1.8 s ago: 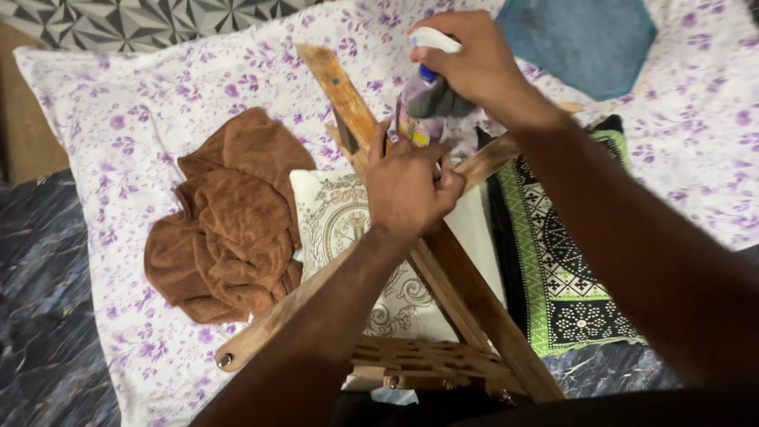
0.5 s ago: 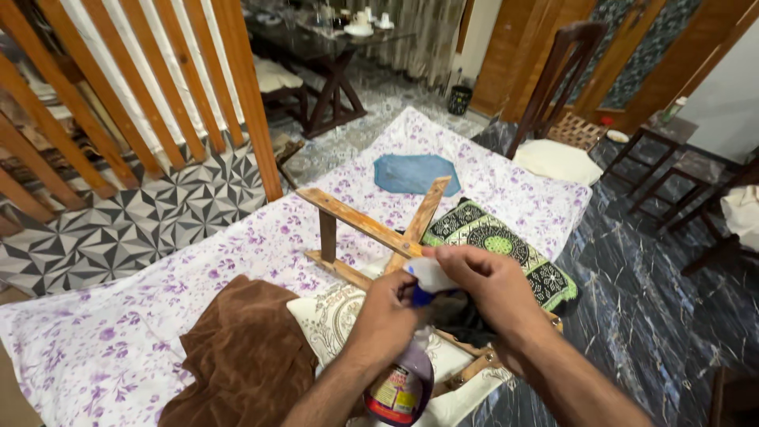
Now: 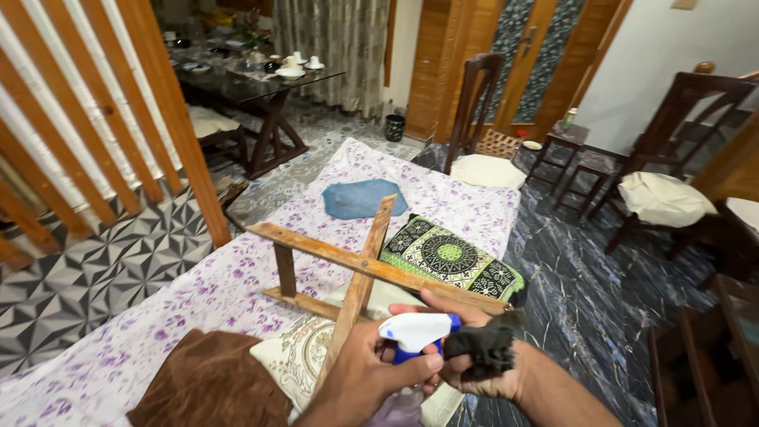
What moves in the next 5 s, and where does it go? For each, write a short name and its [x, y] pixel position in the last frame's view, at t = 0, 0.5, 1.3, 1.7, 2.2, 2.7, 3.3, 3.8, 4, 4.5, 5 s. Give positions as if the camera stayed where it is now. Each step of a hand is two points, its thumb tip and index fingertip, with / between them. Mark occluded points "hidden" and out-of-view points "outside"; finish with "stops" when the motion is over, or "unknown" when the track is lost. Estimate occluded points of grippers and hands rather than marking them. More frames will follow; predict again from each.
purple spray bottle with white trigger: [403, 385] [387, 409] [375, 361] [376, 356] [369, 357] [353, 372] outside [257, 411] [249, 381] [302, 385] [298, 395]
small dark grey cloth: [483, 349] [449, 368] [415, 327] [418, 306] [423, 308] [407, 322] [370, 345] [364, 349] [375, 344] [369, 351] [348, 365]
left hand: [435, 366]/[435, 352] [409, 357]/[417, 370] [410, 331]/[403, 356] [417, 323]/[398, 353] [405, 324]/[391, 348] [383, 334]/[384, 350] [277, 380]/[271, 373] [229, 354]/[235, 348] [243, 324]/[239, 322] [310, 371]/[299, 357] [305, 364]/[305, 356]
right hand: [435, 291]/[402, 305] [411, 316]/[387, 336] [420, 325]/[410, 328] [436, 307]/[419, 301] [444, 306]/[430, 300] [427, 319]/[408, 317] [388, 341]/[370, 350] [377, 342]/[362, 351] [392, 338]/[375, 342] [377, 340]/[370, 345] [353, 363]/[360, 366]

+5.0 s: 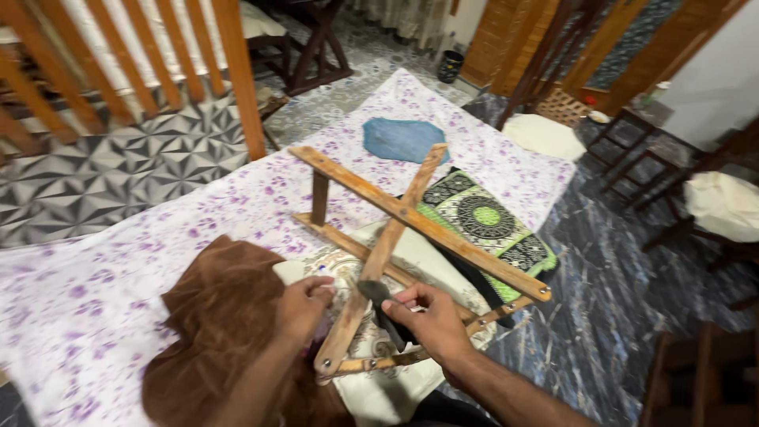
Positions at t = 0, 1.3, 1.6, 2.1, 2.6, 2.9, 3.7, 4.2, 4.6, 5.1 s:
small dark grey cloth: [382, 302] [356, 346] [360, 353] [376, 313] [371, 285] [368, 314] [355, 293] [371, 269] [364, 301] [365, 314]
wooden folding stool: [401, 251] [399, 265] [402, 265] [401, 267] [399, 261] [399, 259] [402, 255] stops
left hand: [332, 290]/[332, 281] [297, 305]/[325, 316] [298, 305]/[327, 317] [318, 315]/[330, 324] [326, 337]/[326, 323] [330, 343]/[332, 313] [331, 335]/[332, 306] [330, 333]/[329, 313] [323, 329]/[325, 308] [317, 323]/[326, 313]
right hand: [388, 302]/[393, 306] [353, 358]/[352, 345] [367, 362]/[369, 357] [383, 316]/[386, 316] [376, 291]/[384, 287] [367, 324]/[370, 317] [363, 292]/[360, 288] [376, 271]/[375, 263] [370, 302]/[362, 299] [370, 319]/[365, 309]

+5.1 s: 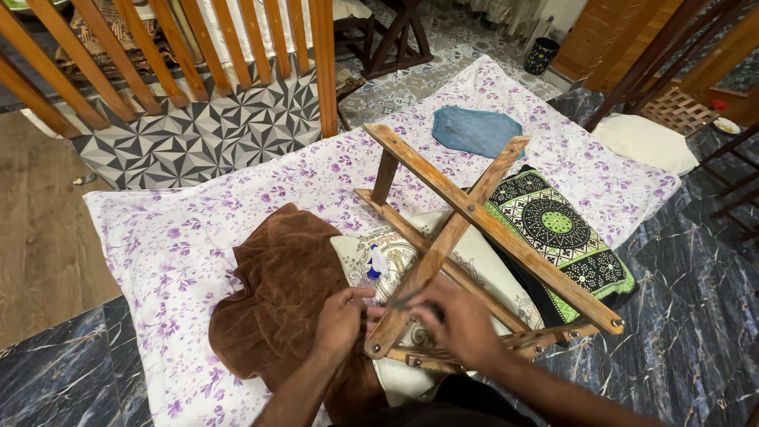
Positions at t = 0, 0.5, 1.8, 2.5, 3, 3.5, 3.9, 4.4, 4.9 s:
small dark grey cloth: [409, 304] [422, 265] [449, 222] [506, 220] [493, 212] [496, 226] [513, 232] [527, 252] [534, 252]
left hand: [362, 302]/[372, 295] [405, 288]/[394, 275] [416, 274]/[408, 259] [466, 239]/[473, 206] [481, 221]/[485, 204] [475, 223]/[482, 205] [478, 228]/[484, 205] [477, 228]/[483, 210] [491, 224]/[512, 203]
right hand: [413, 310]/[410, 300] [419, 276]/[418, 267] [449, 224]/[452, 220] [505, 224]/[507, 220] [490, 216]/[495, 215] [494, 233]/[500, 231] [511, 237]/[516, 235] [525, 257]/[526, 255] [530, 257]/[536, 255]

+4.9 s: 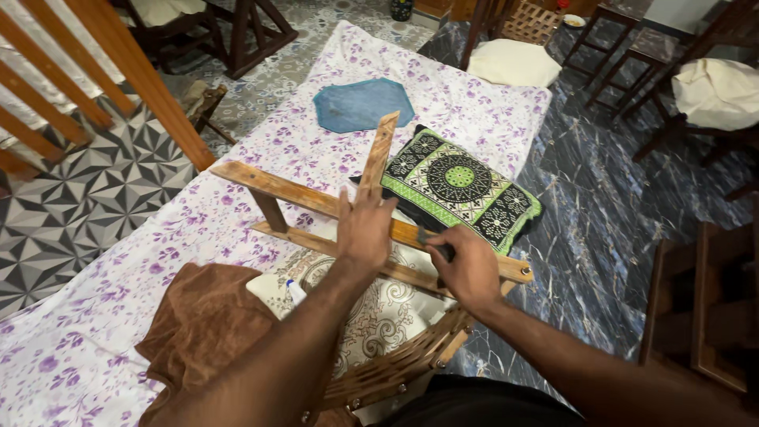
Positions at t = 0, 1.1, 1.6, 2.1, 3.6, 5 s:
small dark grey cloth: [432, 241] [487, 259] [497, 261] [549, 285] [421, 217] [326, 202]
wooden folding stool: [368, 263] [371, 263] [370, 254] [372, 254] [366, 252] [363, 247]
left hand: [383, 225]/[395, 195] [431, 251]/[423, 236] [429, 244]/[421, 235] [429, 247]/[423, 237] [412, 240]/[422, 204] [325, 205]/[289, 192]
right hand: [428, 248]/[434, 243] [478, 264]/[484, 258] [492, 270]/[499, 267] [542, 280]/[547, 277] [418, 243]/[419, 245] [330, 212]/[326, 211]

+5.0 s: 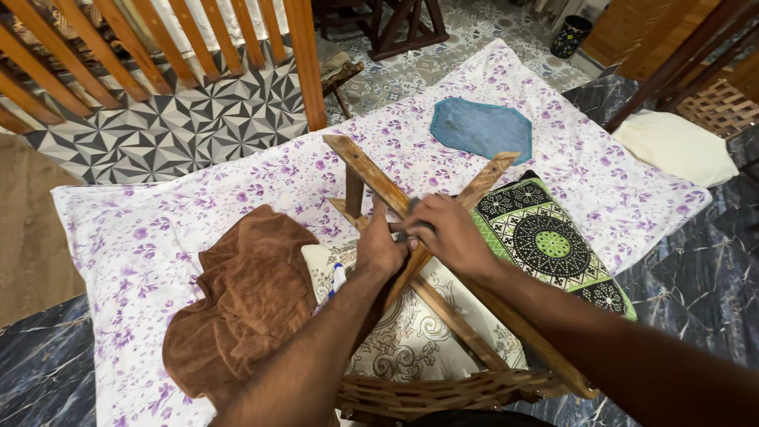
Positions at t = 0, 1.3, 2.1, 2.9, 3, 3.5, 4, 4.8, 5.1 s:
small dark grey cloth: [412, 219] [370, 159] [339, 154] [459, 208] [473, 191] [469, 178] [474, 166] [488, 158] [494, 149]
left hand: [409, 219]/[379, 190] [412, 233]/[368, 182] [403, 232]/[359, 181] [436, 216]/[426, 192] [438, 220]/[431, 194] [441, 221]/[427, 185] [453, 220]/[424, 193] [461, 221]/[435, 197] [463, 222]/[439, 199]
right hand: [412, 230]/[407, 228] [372, 157]/[372, 151] [340, 155]/[339, 152] [466, 206]/[462, 204] [475, 190]/[472, 184] [468, 177]/[467, 173] [470, 164]/[468, 161] [479, 156]/[479, 155] [494, 147]/[493, 144]

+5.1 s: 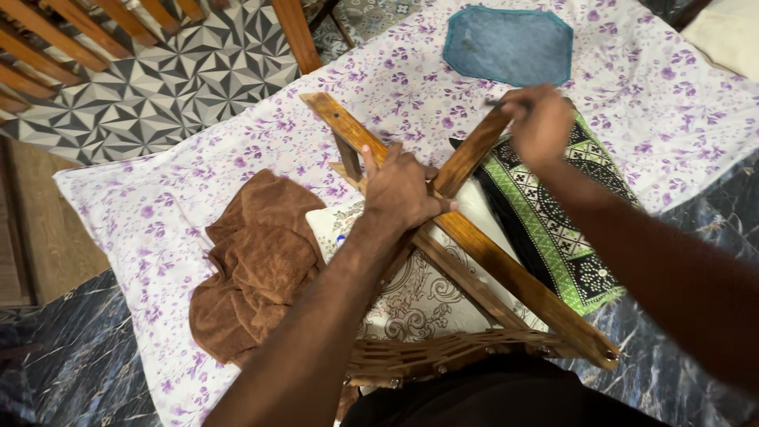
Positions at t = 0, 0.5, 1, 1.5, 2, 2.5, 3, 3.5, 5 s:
small dark grey cloth: [508, 104] [461, 186] [515, 235] [435, 283] [349, 292] [323, 253] [341, 257] [336, 255] [328, 276]
wooden folding stool: [427, 243] [423, 244] [430, 250] [424, 254] [424, 254] [424, 254] [424, 254] [417, 259] [424, 248]
left hand: [460, 210]/[434, 177] [456, 209]/[433, 176] [444, 237]/[445, 196] [449, 309]/[433, 262] [342, 313]/[339, 281] [316, 265]/[309, 248] [338, 269]/[332, 257] [332, 264]/[322, 254] [337, 364]/[329, 336]
right hand: [507, 102]/[506, 98] [468, 179]/[466, 179] [513, 226]/[512, 221] [466, 277]/[462, 268] [379, 293]/[383, 283] [350, 299]/[346, 299] [350, 280]/[362, 289] [345, 284]/[360, 293] [559, 358]/[584, 342]

